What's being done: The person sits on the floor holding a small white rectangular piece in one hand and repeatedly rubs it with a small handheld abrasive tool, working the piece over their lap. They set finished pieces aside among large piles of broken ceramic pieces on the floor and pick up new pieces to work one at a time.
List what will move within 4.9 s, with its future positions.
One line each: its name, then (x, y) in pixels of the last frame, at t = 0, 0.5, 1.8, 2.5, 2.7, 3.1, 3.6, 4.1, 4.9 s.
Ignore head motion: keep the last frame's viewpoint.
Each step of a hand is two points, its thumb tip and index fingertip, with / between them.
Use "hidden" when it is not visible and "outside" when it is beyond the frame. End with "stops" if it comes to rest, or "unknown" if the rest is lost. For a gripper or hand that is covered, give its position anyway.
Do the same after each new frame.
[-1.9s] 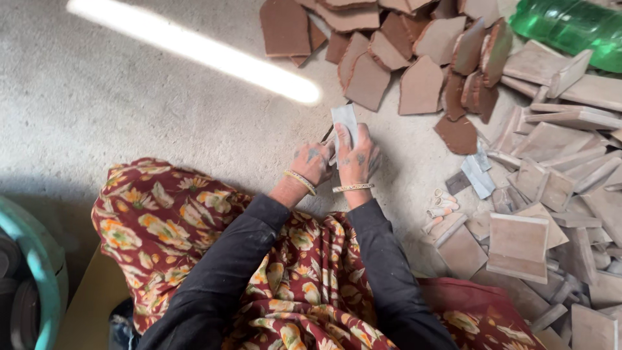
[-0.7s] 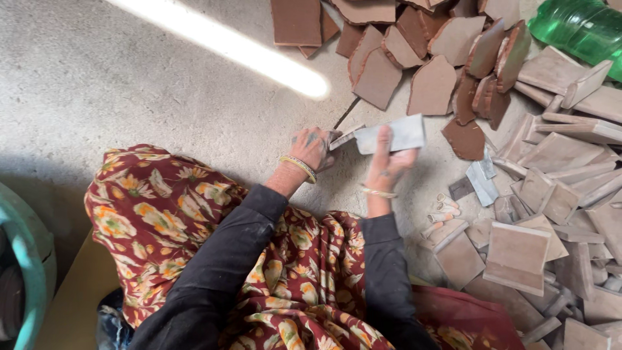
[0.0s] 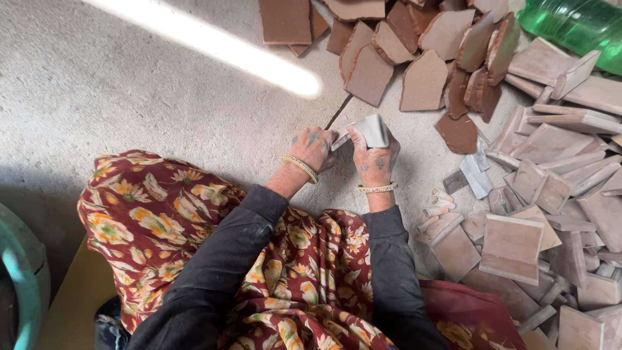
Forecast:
grey-brown arch-shaped tile: (345, 139) (331, 137) (312, 156) (283, 142) (295, 122) (280, 125) (286, 118) (292, 121) (306, 136)
pale blue-grey sandpaper piece: (369, 132) (393, 123) (306, 150) (281, 111) (281, 110) (287, 108) (389, 225) (389, 225) (406, 220)
frayed beige cloth rag: hidden hidden (469, 340) (469, 340) (469, 340) (469, 340) (469, 340) outside outside
left hand: (330, 158)/(332, 138) (324, 153)/(329, 130) (298, 175)/(303, 155) (276, 149)/(266, 146) (279, 135)/(271, 133) (277, 135)/(264, 130) (288, 129)/(273, 113) (291, 136)/(280, 117) (306, 150)/(297, 131)
right hand: (351, 128)/(360, 128) (403, 152)/(416, 126) (329, 172)/(328, 159) (289, 141)/(300, 111) (291, 157)/(299, 128) (306, 138)/(308, 113) (411, 254)/(413, 248) outside (382, 234)/(398, 216)

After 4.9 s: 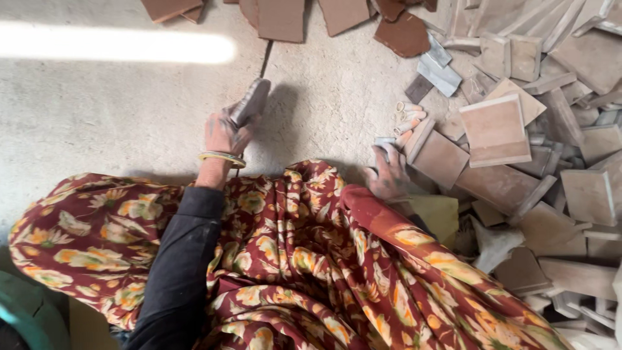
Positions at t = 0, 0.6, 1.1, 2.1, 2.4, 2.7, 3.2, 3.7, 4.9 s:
grey-brown arch-shaped tile: (251, 102) (249, 104) (260, 107) (265, 120) (260, 126) (273, 124) (281, 88) (279, 90) (276, 115)
pale blue-grey sandpaper piece: (386, 146) (371, 142) (305, 115) (281, 113) (271, 116) (274, 109) (266, 115) (260, 112) (264, 105)
left hand: (255, 115)/(242, 101) (254, 118)/(239, 103) (260, 128)/(252, 104) (269, 127)/(264, 117) (264, 135)/(259, 119) (278, 133)/(266, 120) (287, 133)/(272, 118) (287, 138)/(275, 124) (283, 137)/(269, 117)
right hand: (366, 169)/(375, 145) (383, 146)/(389, 123) (307, 105)/(307, 93) (271, 106)/(279, 90) (261, 106)/(269, 95) (263, 101)/(270, 89) (258, 100)/(263, 89) (252, 109)/(262, 94) (259, 96)/(267, 87)

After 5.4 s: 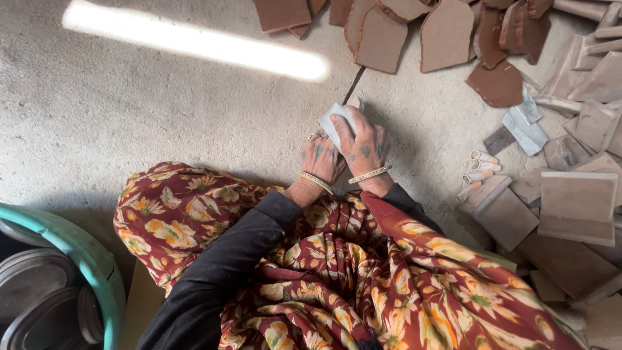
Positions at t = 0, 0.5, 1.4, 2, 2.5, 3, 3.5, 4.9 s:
grey-brown arch-shaped tile: (354, 105) (355, 109) (342, 141) (351, 125) (330, 144) (325, 146) (332, 139) (349, 121)
pale blue-grey sandpaper piece: (337, 124) (342, 128) (351, 121) (383, 101) (348, 111) (331, 121) (345, 107) (381, 112)
left hand: (350, 156)/(343, 144) (347, 160)/(341, 134) (343, 153)/(341, 126) (336, 155)/(343, 115) (330, 165)/(329, 134) (329, 154)/(325, 145) (332, 151)/(327, 123) (341, 153)/(336, 119)
right hand: (334, 118)/(344, 108) (349, 116)/(356, 106) (352, 115)/(358, 107) (376, 95)/(387, 90) (334, 121)/(341, 109) (324, 123)/(332, 113) (340, 102)/(352, 94) (379, 93)/(379, 99)

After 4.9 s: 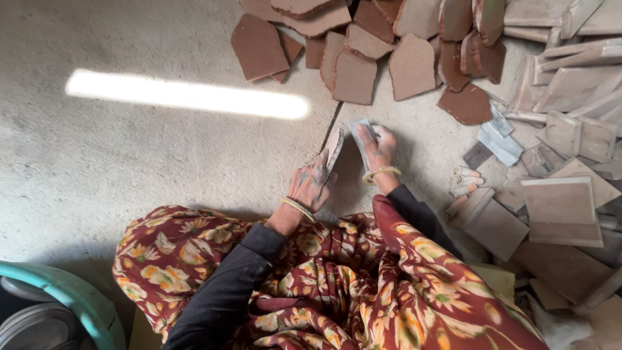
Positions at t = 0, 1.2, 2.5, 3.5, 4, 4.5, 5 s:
grey-brown arch-shaped tile: (334, 151) (325, 169) (340, 182) (338, 174) (334, 169) (346, 194) (340, 178)
pale blue-grey sandpaper piece: (363, 139) (334, 140) (350, 144) (370, 172) (364, 166) (350, 160) (351, 151)
left hand: (330, 181)/(322, 149) (330, 192)/(330, 150) (325, 207)/(350, 165) (335, 202)/(352, 162) (335, 197)/(352, 158) (345, 211)/(361, 172) (343, 199)/(349, 157)
right hand: (359, 123)/(360, 127) (333, 139)/(337, 135) (343, 147)/(357, 131) (362, 164)/(377, 154) (356, 162)/(372, 148) (343, 160)/(352, 146) (342, 150)/(349, 140)

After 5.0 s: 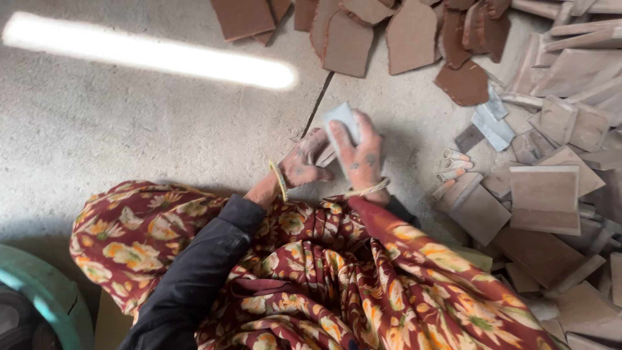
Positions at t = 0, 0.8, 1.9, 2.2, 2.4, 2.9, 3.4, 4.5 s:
grey-brown arch-shaped tile: (328, 155) (318, 152) (327, 153) (337, 150) (328, 133) (300, 154) (309, 148) (315, 148)
pale blue-grey sandpaper piece: (341, 126) (326, 124) (335, 125) (362, 121) (371, 146) (318, 151) (332, 139) (352, 127)
left hand: (330, 177)/(338, 133) (323, 158)/(325, 131) (323, 168)/(333, 135) (321, 168)/(340, 134) (327, 149)/(334, 129) (306, 160)/(300, 151) (310, 164)/(311, 132) (311, 169)/(312, 138)
right hand: (332, 125)/(340, 115) (330, 119)/(333, 112) (337, 116)/(335, 113) (357, 115)/(364, 109) (374, 129)/(372, 125) (312, 146)/(316, 133) (327, 125)/(333, 119) (348, 121)/(356, 115)

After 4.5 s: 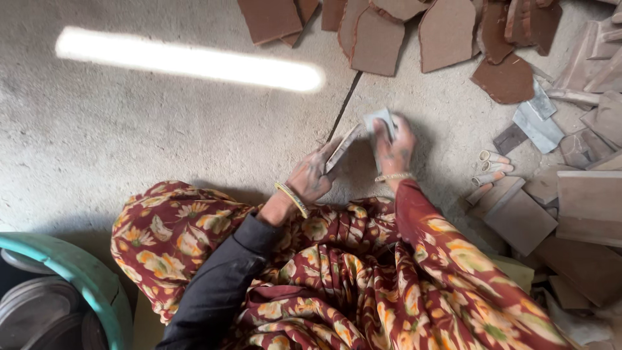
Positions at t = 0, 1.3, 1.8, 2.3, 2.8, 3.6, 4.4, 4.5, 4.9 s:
grey-brown arch-shaped tile: (342, 149) (322, 117) (324, 116) (322, 124) (342, 118) (227, 69) (105, 88) stops
pale blue-grey sandpaper piece: (380, 126) (317, 145) (306, 119) (320, 111) (401, 134) (395, 144) (394, 137) (392, 140) (387, 152)
left hand: (338, 170)/(338, 138) (285, 99)/(339, 93) (306, 114)/(330, 97) (316, 106)/(340, 87) (319, 92)/(348, 80) (185, 85)/(204, 53) (164, 93)/(164, 90) (163, 85)/(169, 75) (267, 73)/(259, 83)
right hand: (376, 121)/(385, 114) (314, 165)/(329, 113) (300, 150)/(318, 89) (312, 143)/(330, 81) (408, 105)/(403, 107) (400, 130)/(384, 124) (398, 125)/(382, 119) (397, 127)/(381, 122) (391, 139)/(373, 133)

